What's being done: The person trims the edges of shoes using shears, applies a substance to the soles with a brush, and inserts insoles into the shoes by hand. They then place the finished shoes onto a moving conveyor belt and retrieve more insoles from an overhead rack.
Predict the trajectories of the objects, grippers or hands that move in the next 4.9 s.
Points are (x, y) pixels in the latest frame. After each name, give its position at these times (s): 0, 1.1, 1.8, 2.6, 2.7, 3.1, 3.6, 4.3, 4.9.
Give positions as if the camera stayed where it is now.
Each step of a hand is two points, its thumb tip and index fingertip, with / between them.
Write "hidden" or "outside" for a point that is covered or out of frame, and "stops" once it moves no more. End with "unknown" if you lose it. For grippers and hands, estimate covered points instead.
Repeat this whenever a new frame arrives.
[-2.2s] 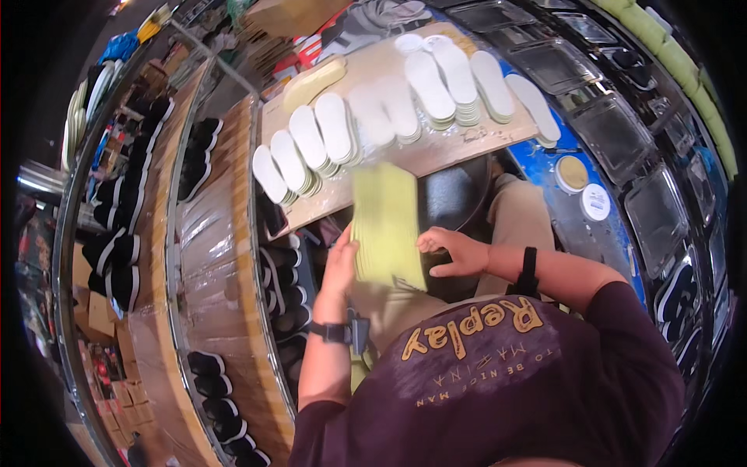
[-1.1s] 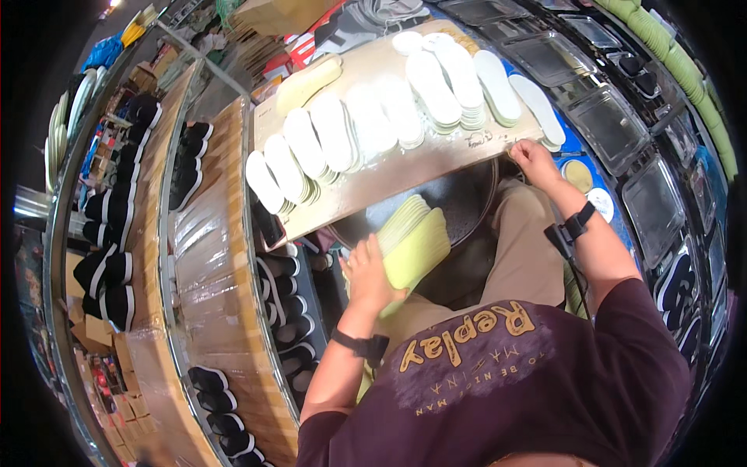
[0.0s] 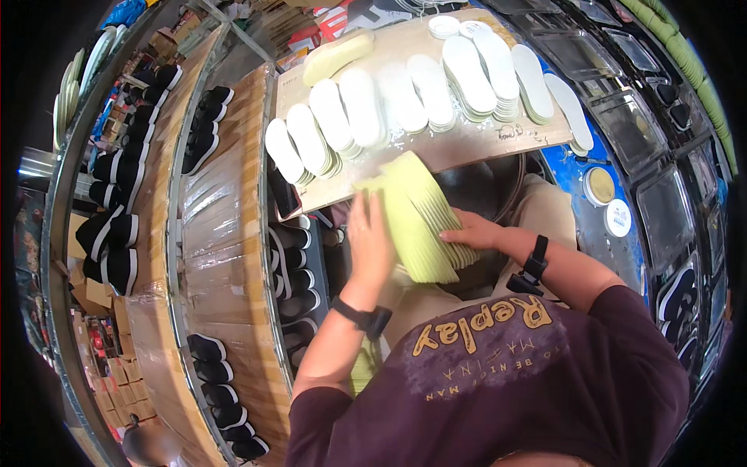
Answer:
stack of white and green insoles: (394, 216) (393, 212) (384, 236) (369, 203) (369, 203) (375, 232) (381, 250) (385, 241) (394, 224)
stack of white and green insoles: (430, 216) (432, 221) (449, 197) stops
left hand: (381, 224)/(381, 194) (420, 227)/(374, 213) (369, 236)/(376, 224) (381, 226)/(377, 213) (384, 227)/(378, 213) (381, 239)/(338, 207) (330, 234)/(324, 220) (364, 230)/(354, 218) (378, 208)/(358, 201)
right hand: (441, 238)/(434, 210) (431, 239)/(439, 203) (471, 206)/(481, 178) (383, 262)/(391, 194) (385, 262)/(393, 194) (399, 265)/(392, 216) (425, 274)/(416, 226) (413, 269)/(413, 237) (454, 215)/(466, 180)

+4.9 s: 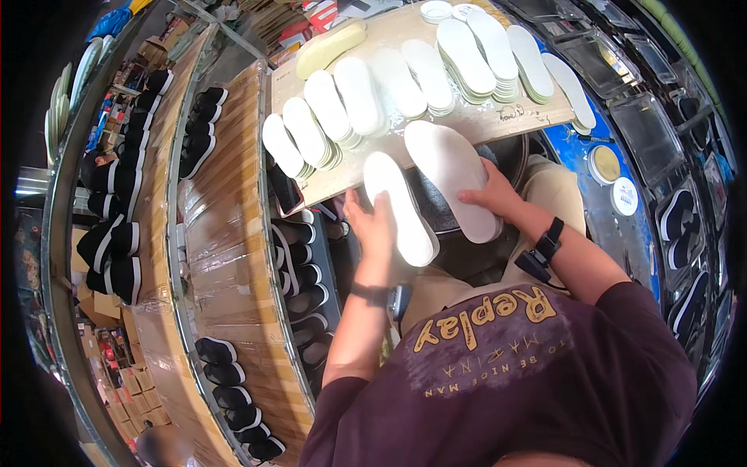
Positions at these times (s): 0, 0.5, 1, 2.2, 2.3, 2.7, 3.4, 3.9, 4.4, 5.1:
stack of white and green insoles: (400, 210) (396, 220) (396, 220) (401, 206) (398, 205) (380, 94) (395, 71) stops
stack of white and green insoles: (453, 179) (411, 185) (439, 193) (435, 187) (429, 187) (425, 86) (426, 61) (429, 68) stops
pair of black slip-on shoes: (677, 229) (677, 229) (677, 229) (677, 229) (677, 229) (677, 229) (677, 229) (677, 229) (680, 166) (509, 174)
left hand: (384, 194)/(363, 188) (426, 194)/(416, 176) (413, 184)/(393, 162) (408, 222)/(392, 210) (414, 226)/(395, 208) (397, 135)/(375, 113) (397, 90)/(391, 82) (419, 129)/(394, 110) (454, 204)/(456, 198) (447, 231)/(445, 227)
right hand: (461, 198)/(472, 162) (436, 241)/(443, 167) (471, 230)/(464, 162) (448, 198)/(453, 194) (444, 204)/(450, 197) (442, 115)/(446, 105) (439, 74)/(446, 70) (513, 128)/(514, 106) (653, 176)/(662, 175) (490, 224)/(493, 215)

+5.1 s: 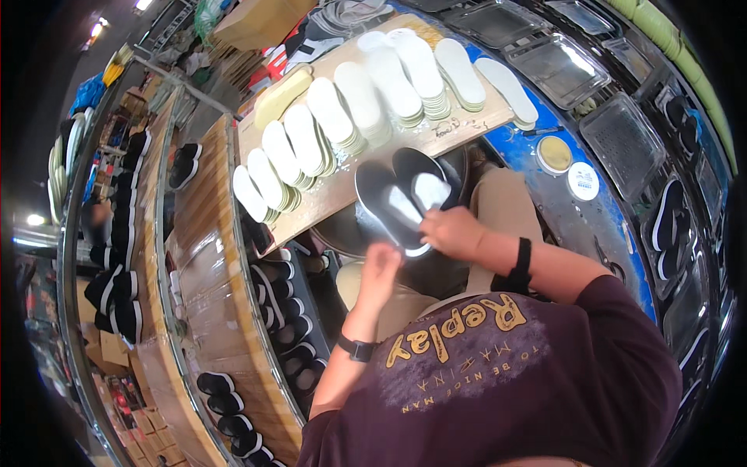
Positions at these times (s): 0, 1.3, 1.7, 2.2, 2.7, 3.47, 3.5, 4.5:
pair of black slip-on shoes: (403, 198) (348, 248) (355, 269) (357, 262) (377, 223) (370, 231) stops
black metal shears: hidden (414, 227) (395, 236) (454, 202) (598, 263) hidden hidden hidden
white insole with green underside: hidden hidden hidden hidden (239, 196) (236, 190) (236, 191) (312, 283)
white insole with green underside: hidden hidden hidden hidden (259, 182) (253, 176) (253, 177) (390, 232)
left hand: (392, 255)/(392, 251) (348, 239)/(363, 231) (347, 263)/(363, 259) (356, 254)/(366, 245) (366, 234)/(364, 236) (270, 218)/(263, 209) (270, 218)/(264, 210) (328, 295)/(323, 296)
right hand: (431, 241)/(432, 232) (429, 248)/(437, 213) (402, 254)/(417, 230) (461, 219)/(480, 207) (607, 258)/(610, 249) (282, 207)/(281, 200) (282, 206)/(281, 200) (443, 214)/(433, 205)

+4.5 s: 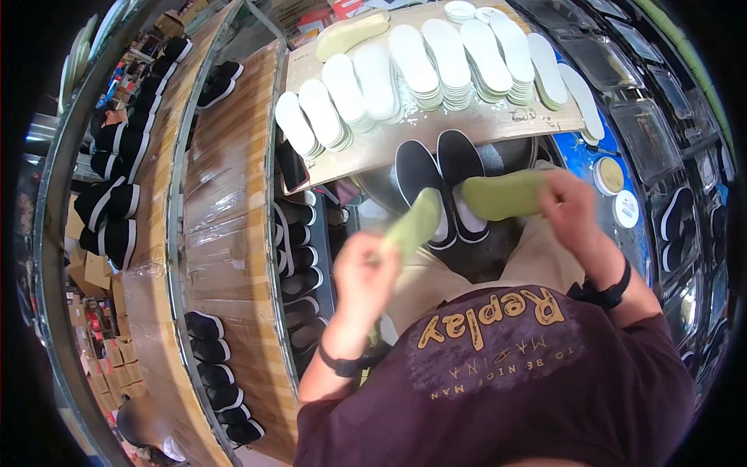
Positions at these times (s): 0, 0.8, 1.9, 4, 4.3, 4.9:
pair of black slip-on shoes: (442, 187) (441, 184) (415, 221) hidden hidden hidden
white insole with green underside: (411, 228) (430, 202) (364, 244) hidden hidden hidden
white insole with green underside: (504, 195) (467, 197) (420, 229) hidden hidden hidden
pair of black slip-on shoes: hidden hidden hidden (504, 166) (466, 178) (460, 183)
left hand: (392, 248)/(387, 248) (429, 217)/(426, 216) (443, 278)/(404, 257) unknown
right hand: (538, 195)/(531, 182) (473, 220)/(477, 223) (524, 182)/(529, 184) (538, 224)/(548, 206) (474, 239)/(474, 231) (616, 311)/(626, 298)

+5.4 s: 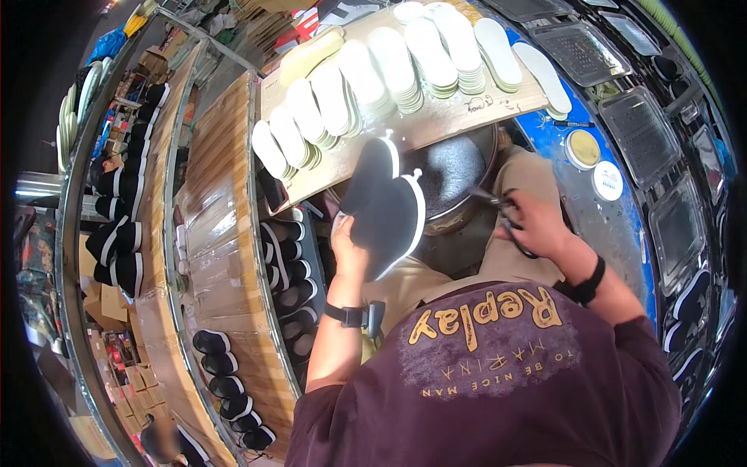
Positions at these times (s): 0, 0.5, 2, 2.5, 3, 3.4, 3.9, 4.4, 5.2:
black metal shears: (500, 207) (461, 211) (457, 228) (467, 226) (492, 220) (485, 220) (541, 195) (679, 268) (441, 208)
pair of black slip-on shoes: (383, 210) (376, 231) (357, 218) (369, 211) (387, 212) (203, 295) (203, 307) stops
pair of black slip-on shoes: (689, 306) (689, 306) (689, 306) (689, 306) (689, 306) (689, 306) (689, 306) (692, 257) (447, 162)
left hand: (368, 220)/(368, 211) (357, 253)/(356, 244) (378, 217)/(381, 206) (373, 212)/(377, 209) (424, 257)/(404, 249) (223, 305)/(213, 306) (341, 230)/(338, 220) (399, 241)/(398, 219) (415, 220)/(413, 213)
right hand: (501, 233)/(513, 204) (465, 235)/(486, 215) (464, 249)/(483, 228) (475, 248)/(492, 227) (491, 241)/(506, 223) (484, 239)/(502, 221) (558, 207)/(560, 199) (677, 279)/(684, 278) (461, 213)/(461, 198)

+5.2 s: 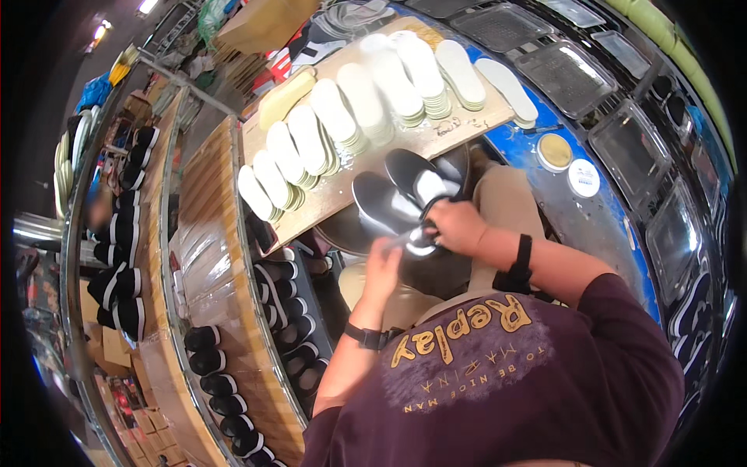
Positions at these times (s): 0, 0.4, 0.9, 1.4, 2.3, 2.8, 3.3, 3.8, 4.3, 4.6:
black metal shears: (418, 235) (440, 247) (448, 207) (424, 206) (597, 255) hidden hidden hidden hidden hidden
pair of black slip-on shoes: (403, 196) (389, 207) (381, 225) (366, 256) (383, 214) stops
white insole with green underside: hidden hidden hidden hidden (282, 155) (282, 155) (280, 154) (251, 185) (352, 252) (368, 254)
white insole with green underside: hidden hidden hidden hidden (307, 140) (307, 140) (304, 136) (323, 127) (404, 228) (400, 242)
left hand: (396, 250)/(393, 243) (402, 215)/(397, 227) (373, 234)/(378, 231) (372, 255)/(382, 250) (369, 232)/(369, 239) (312, 207)/(309, 207) (304, 184)/(296, 172) (236, 232)/(235, 223) (360, 289)/(352, 286) (388, 302)/(389, 297)
right hand: (438, 237)/(436, 223) (457, 247)/(450, 235) (447, 228)/(459, 209) (419, 230)/(440, 215) (603, 254)/(606, 241) (381, 188)/(386, 184) (315, 171)/(318, 170) (356, 130)/(353, 125) (435, 229)/(424, 220) (431, 292)/(417, 282)

